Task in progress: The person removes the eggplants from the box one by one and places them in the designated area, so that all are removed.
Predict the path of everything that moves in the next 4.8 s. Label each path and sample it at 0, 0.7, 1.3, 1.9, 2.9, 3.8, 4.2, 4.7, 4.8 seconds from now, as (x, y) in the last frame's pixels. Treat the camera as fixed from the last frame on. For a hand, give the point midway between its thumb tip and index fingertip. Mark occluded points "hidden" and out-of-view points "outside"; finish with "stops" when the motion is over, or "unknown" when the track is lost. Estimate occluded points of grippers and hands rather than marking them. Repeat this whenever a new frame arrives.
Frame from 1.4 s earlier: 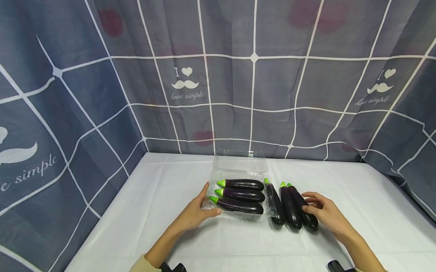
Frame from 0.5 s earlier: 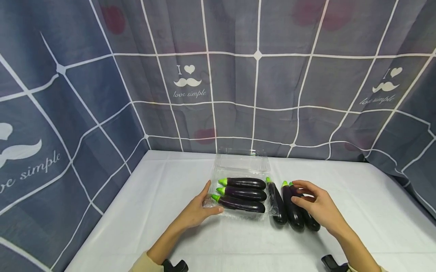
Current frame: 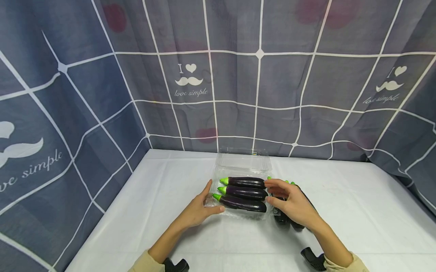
dark purple eggplant with green stem: (242, 203) (242, 203) (238, 203) (238, 202) (246, 186) (253, 185) (253, 185) (254, 182) (255, 181)
right hand: (263, 192) (235, 196) (235, 202) (234, 203) (241, 188) (249, 183) (249, 184) (252, 180) (253, 179)

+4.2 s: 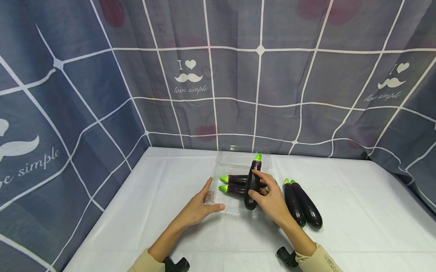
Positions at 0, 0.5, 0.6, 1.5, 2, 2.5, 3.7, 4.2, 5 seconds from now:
dark purple eggplant with green stem: (253, 183) (255, 180) (255, 179) (315, 192) (328, 205) (324, 208) stops
right hand: (249, 182) (252, 178) (253, 177) (310, 188) (324, 200) (320, 204) (323, 206) (324, 201) (304, 180)

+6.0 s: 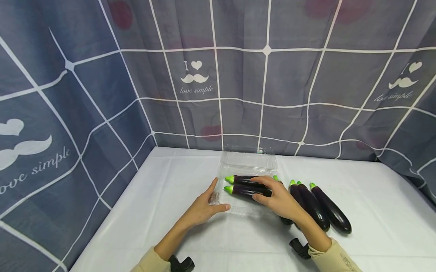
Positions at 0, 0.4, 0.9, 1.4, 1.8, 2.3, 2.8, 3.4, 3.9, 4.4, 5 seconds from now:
dark purple eggplant with green stem: (250, 192) (251, 191) (249, 193) (249, 190) (256, 182) (260, 179) (262, 177) (298, 179) (345, 199) (357, 212) (347, 212)
right hand: (250, 189) (247, 193) (246, 197) (247, 193) (251, 183) (255, 180) (259, 176) (296, 177) (343, 194) (354, 207) (348, 211)

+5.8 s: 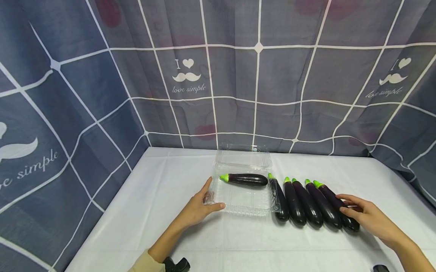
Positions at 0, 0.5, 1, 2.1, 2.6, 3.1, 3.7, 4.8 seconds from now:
right hand: (340, 205) (339, 203) (339, 204) (341, 192) (304, 179) (254, 177) (237, 172) (239, 186)

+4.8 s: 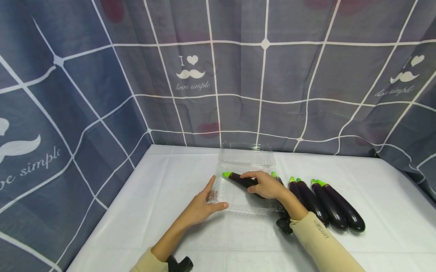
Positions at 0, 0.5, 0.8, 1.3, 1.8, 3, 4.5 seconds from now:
dark purple eggplant with green stem: (247, 184) (248, 178) (251, 176) (258, 175) (283, 182) (368, 205) (358, 207)
right hand: (243, 186) (244, 181) (245, 176) (254, 175) (280, 180) (365, 202) (367, 210)

